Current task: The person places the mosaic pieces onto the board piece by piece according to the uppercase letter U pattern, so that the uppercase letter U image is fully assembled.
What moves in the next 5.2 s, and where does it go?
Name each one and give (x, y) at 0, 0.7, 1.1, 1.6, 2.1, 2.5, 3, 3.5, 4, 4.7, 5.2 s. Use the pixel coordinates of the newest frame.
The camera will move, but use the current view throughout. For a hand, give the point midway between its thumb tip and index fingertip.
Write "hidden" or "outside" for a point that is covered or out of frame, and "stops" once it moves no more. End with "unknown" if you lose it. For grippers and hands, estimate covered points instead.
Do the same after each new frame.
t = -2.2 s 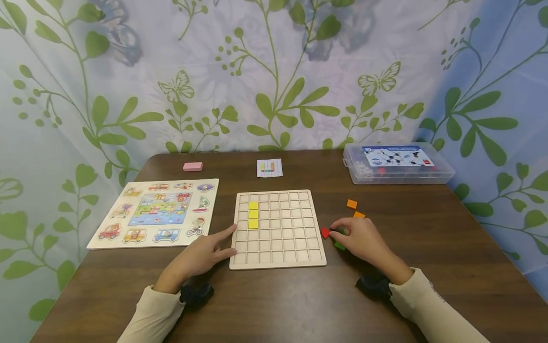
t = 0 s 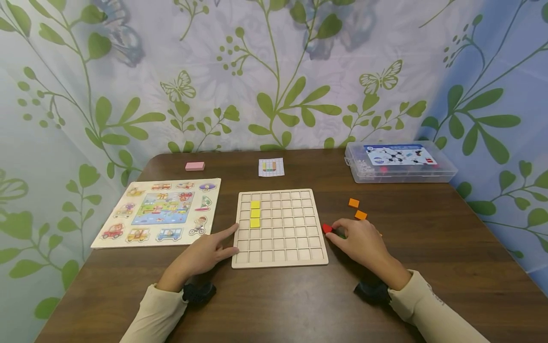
red quarter-circle mosaic piece: (326, 229) (322, 227) (309, 230) (297, 234) (289, 235) (282, 234) (265, 235) (259, 234) stops
right hand: (334, 235) (328, 232) (315, 236) (304, 239) (296, 239) (288, 238) (272, 239) (265, 238) (261, 237) (261, 235) (265, 230)

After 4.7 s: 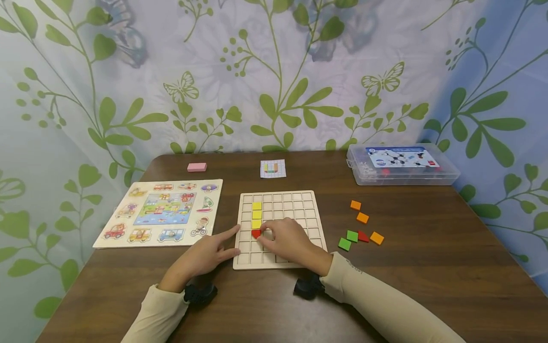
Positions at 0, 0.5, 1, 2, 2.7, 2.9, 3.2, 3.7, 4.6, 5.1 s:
right hand: (263, 236) (266, 232) (298, 218) (347, 244) (353, 249) (352, 250) (352, 248) (352, 246) (352, 246) (347, 248)

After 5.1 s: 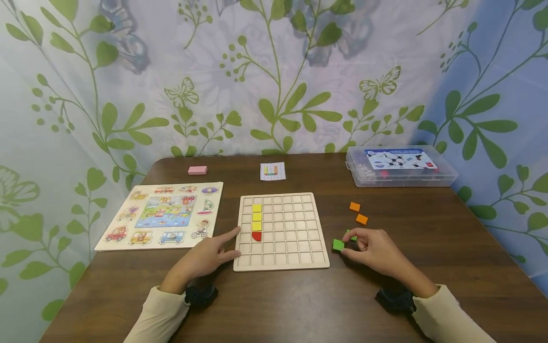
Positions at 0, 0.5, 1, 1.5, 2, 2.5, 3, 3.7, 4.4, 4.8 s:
green square mosaic piece: (338, 245) (330, 242) (320, 249) (300, 248) (289, 247) (282, 241) (270, 238) stops
right hand: (346, 249) (339, 247) (328, 251) (309, 250) (297, 249) (290, 243) (277, 240) (280, 234) (327, 237) (347, 240)

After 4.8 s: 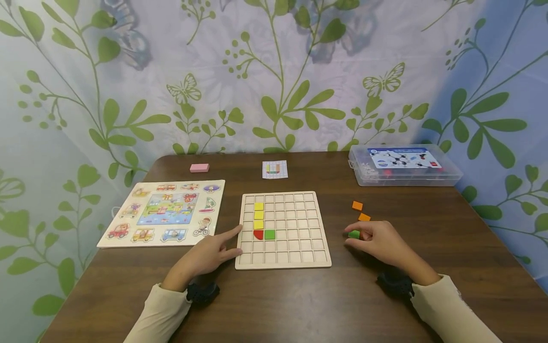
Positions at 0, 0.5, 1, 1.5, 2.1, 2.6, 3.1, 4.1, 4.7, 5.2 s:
green square mosaic piece: (354, 234) (354, 234) (352, 234) (349, 234) (334, 237) (327, 237) (316, 238) (296, 235) (286, 234) (280, 234)
right hand: (350, 240) (363, 237) (361, 239) (357, 238) (342, 241) (334, 240) (322, 241) (303, 237) (292, 235) (287, 236)

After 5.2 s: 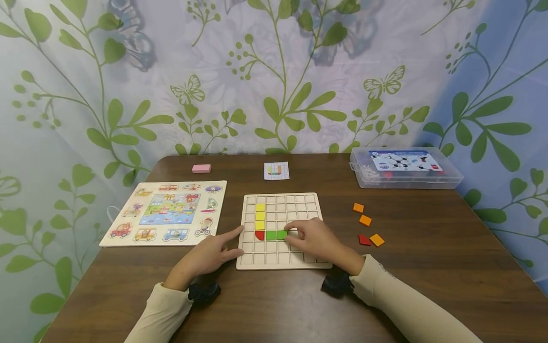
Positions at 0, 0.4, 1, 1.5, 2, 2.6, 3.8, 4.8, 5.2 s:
right hand: (288, 236) (289, 235) (320, 238) (347, 238) (370, 241) (366, 241) stops

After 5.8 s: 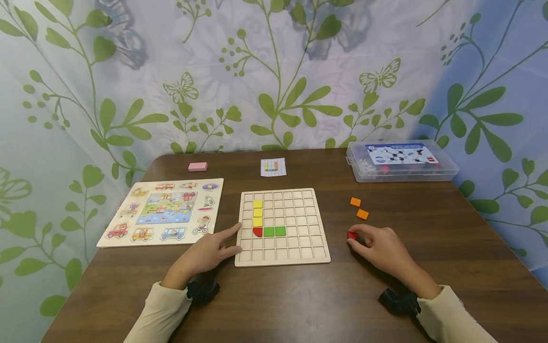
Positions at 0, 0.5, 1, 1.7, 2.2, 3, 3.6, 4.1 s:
red quarter-circle mosaic piece: (352, 235) (340, 236) (327, 236) (311, 234) (300, 232) (291, 231) stops
right hand: (353, 239) (341, 240) (328, 240) (311, 239) (299, 236) (290, 233) (291, 233) (308, 225)

